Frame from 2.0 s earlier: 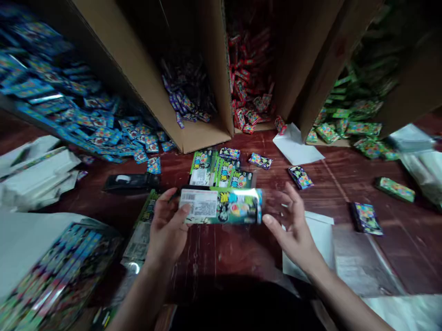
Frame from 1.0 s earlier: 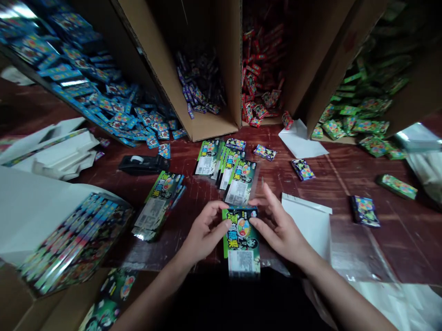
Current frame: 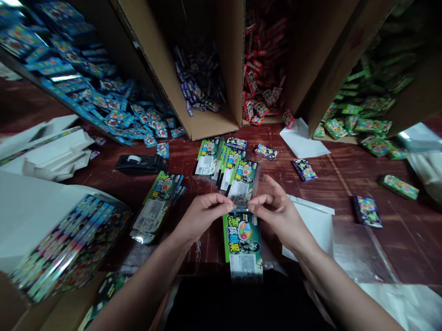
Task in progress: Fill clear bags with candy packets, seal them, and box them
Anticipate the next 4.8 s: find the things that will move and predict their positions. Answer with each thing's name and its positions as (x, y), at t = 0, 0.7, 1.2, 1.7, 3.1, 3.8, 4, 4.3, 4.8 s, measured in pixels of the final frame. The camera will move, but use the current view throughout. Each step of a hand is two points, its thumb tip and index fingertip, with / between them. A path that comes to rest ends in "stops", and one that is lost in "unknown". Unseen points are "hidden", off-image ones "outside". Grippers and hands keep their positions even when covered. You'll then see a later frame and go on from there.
clear bag with green printed card: (244, 244) (244, 238) (184, 224) (156, 186) (153, 195) stops
clear bag with green printed card: (242, 181) (242, 181) (242, 181) (242, 181) (219, 207) (211, 194) stops
blue candy packet: (162, 150) (162, 150) (162, 150) (162, 150) (162, 150) (162, 150) (160, 151) (190, 141) (244, 182)
purple candy packet: (236, 143) (236, 143) (236, 143) (236, 143) (236, 143) (236, 143) (233, 144) (244, 152) (263, 175)
left hand: (233, 207)/(233, 208) (238, 213)/(237, 212) (180, 201)/(178, 188) (176, 197)/(158, 175) (225, 204)/(225, 195) (164, 139)/(150, 136) (168, 145)/(155, 140) (193, 137)/(192, 129) (245, 195)/(244, 159)
right hand: (251, 204)/(266, 176) (246, 210)/(244, 208) (197, 189)/(196, 190) (207, 174)/(214, 159) (229, 176)/(228, 182) (219, 156)/(226, 151) (235, 147)/(234, 133) (248, 151)/(243, 145) (268, 187)/(258, 156)

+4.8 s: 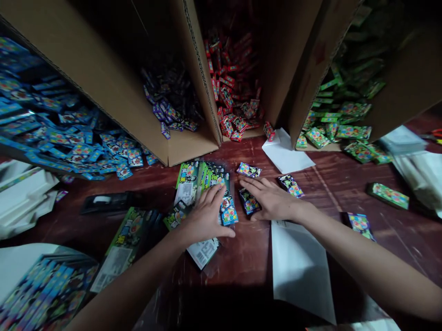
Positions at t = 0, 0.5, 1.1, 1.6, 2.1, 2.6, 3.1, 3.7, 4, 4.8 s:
clear bag with green printed card: (195, 241) (195, 241) (195, 241) (195, 241) (195, 241) (195, 241) (195, 241) (195, 241) (195, 241) (190, 272)
purple candy packet: (249, 201) (244, 205) (244, 209) (243, 211) (243, 211) (243, 211) (243, 211) (244, 209) (245, 208) (246, 216)
green candy packet: (389, 196) (389, 196) (335, 186) (270, 209) (263, 201) (263, 203) (284, 200) (284, 208) (275, 206) (273, 207)
red candy packet: hidden hidden hidden hidden (251, 143) (243, 205) (267, 185) (267, 206) (262, 205) hidden
white paper sheet: (301, 267) (301, 267) (301, 267) (301, 267) (301, 267) (323, 270) stops
left hand: (230, 230)/(226, 187) (241, 219)/(243, 190) (242, 219)/(240, 192) (247, 126)/(253, 126) (253, 136)/(251, 134) (253, 187)/(250, 191) (260, 180)/(263, 171) (268, 225)/(266, 184) (244, 232)/(249, 184) (209, 279)/(195, 246)
right hand: (254, 218)/(239, 183) (266, 216)/(262, 172) (338, 182)/(338, 174) (272, 203)/(268, 195) (303, 230)/(298, 208) (294, 216)/(272, 196) (281, 202)/(289, 192) (285, 224)/(274, 190) (274, 227)/(265, 184) (238, 236)/(228, 213)

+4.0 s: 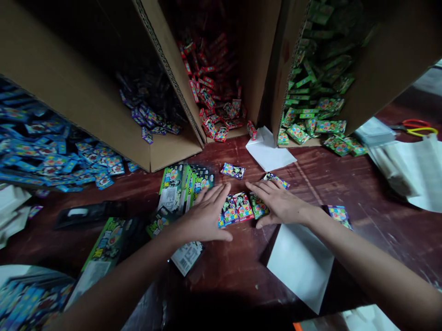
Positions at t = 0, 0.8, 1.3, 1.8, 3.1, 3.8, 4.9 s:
clear bag with green printed card: (176, 243) (168, 284) (173, 280) (190, 270) (189, 271) (186, 274) (192, 263)
blue candy packet: (222, 218) (221, 218) (225, 256) (224, 243) hidden hidden hidden
purple candy packet: (231, 210) (232, 218) (232, 254) (232, 240) (225, 248) hidden hidden
green candy packet: (258, 205) (256, 207) (252, 228) hidden (250, 241) (240, 247) (229, 241)
red candy packet: (243, 206) hidden hidden (233, 242) (233, 246) (223, 255) hidden
left hand: (227, 235)/(229, 185) (192, 287)/(177, 254) (202, 290)/(193, 248) (212, 278)/(200, 241) (211, 280)/(211, 244) (210, 282)/(204, 240) (220, 263)/(205, 231)
right hand: (257, 227)/(246, 184) (220, 239)/(211, 217) (220, 284)/(207, 247) (229, 265)/(215, 238) (247, 260)/(225, 236) (238, 268)/(214, 242) (234, 259)/(216, 233)

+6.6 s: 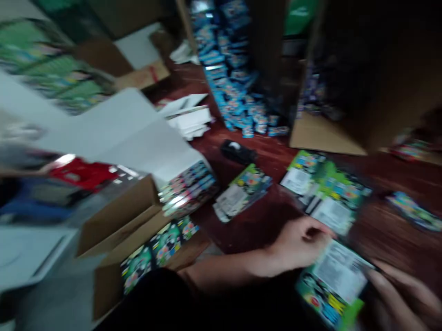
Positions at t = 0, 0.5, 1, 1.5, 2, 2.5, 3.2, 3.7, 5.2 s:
clear bag with green printed card: (335, 283) (315, 276) (369, 292) outside outside outside (356, 294) (346, 287) (338, 274)
left hand: (329, 238)/(330, 234) (324, 235)/(322, 236) (363, 249)/(348, 242) outside outside outside (381, 273)/(383, 266) (358, 262)/(357, 252) (337, 284)/(333, 241)

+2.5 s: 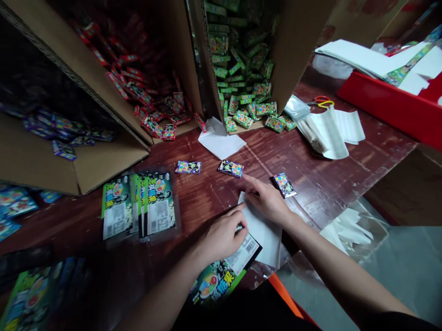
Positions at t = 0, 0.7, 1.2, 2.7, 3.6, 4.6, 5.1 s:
clear bag with green printed card: (224, 271) (183, 286) (156, 312) (170, 288) (165, 297) (163, 289) (159, 301)
blue candy packet: hidden hidden hidden (238, 215) (158, 232) (139, 249) hidden
left hand: (244, 230)/(247, 231) (187, 247)/(189, 238) (164, 267)/(165, 256) (165, 305)/(160, 259) (153, 285)/(162, 265) (160, 284)/(153, 262) (161, 295)/(144, 269)
right hand: (248, 195)/(242, 177) (223, 217)/(224, 180) (177, 253)/(170, 216) (237, 224)/(234, 193) (165, 230)/(176, 178) (162, 248)/(124, 210) (178, 257)/(177, 218)

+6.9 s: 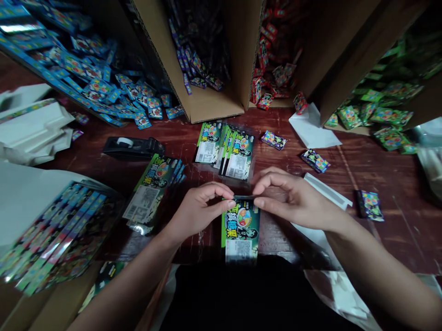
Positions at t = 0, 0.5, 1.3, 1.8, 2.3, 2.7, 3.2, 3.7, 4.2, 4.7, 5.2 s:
clear bag with green printed card: (241, 231) (234, 230) (139, 170) (140, 186) stops
clear bag with green printed card: (239, 154) (239, 154) (239, 154) (241, 177) (236, 203) (241, 195) (230, 191) (222, 191) (222, 191) (222, 191) (228, 211)
blue candy packet: hidden hidden hidden hidden hidden hidden hidden hidden (253, 155) (266, 166) (261, 170)
purple candy packet: (274, 140) (274, 140) (274, 140) (274, 140) (274, 140) (274, 140) (274, 140) (269, 136) (276, 156) (276, 173) (281, 174)
left hand: (234, 203)/(232, 202) (233, 202)/(233, 201) (168, 188)/(146, 166) (243, 169)/(238, 162) (249, 193)/(251, 190) (239, 192)/(237, 188) (164, 116)/(158, 101) (159, 99)/(155, 101) (257, 153)/(254, 147) (256, 175)/(267, 149) (252, 224)/(252, 190)
right hand: (255, 204)/(256, 199) (243, 202)/(241, 195) (200, 183)/(207, 146) (247, 202)/(238, 193) (257, 181)/(261, 183) (252, 169)/(252, 156) (233, 161)/(237, 162) (277, 146)/(280, 124) (277, 167)/(275, 136) (276, 188)/(281, 147) (272, 184)/(279, 149)

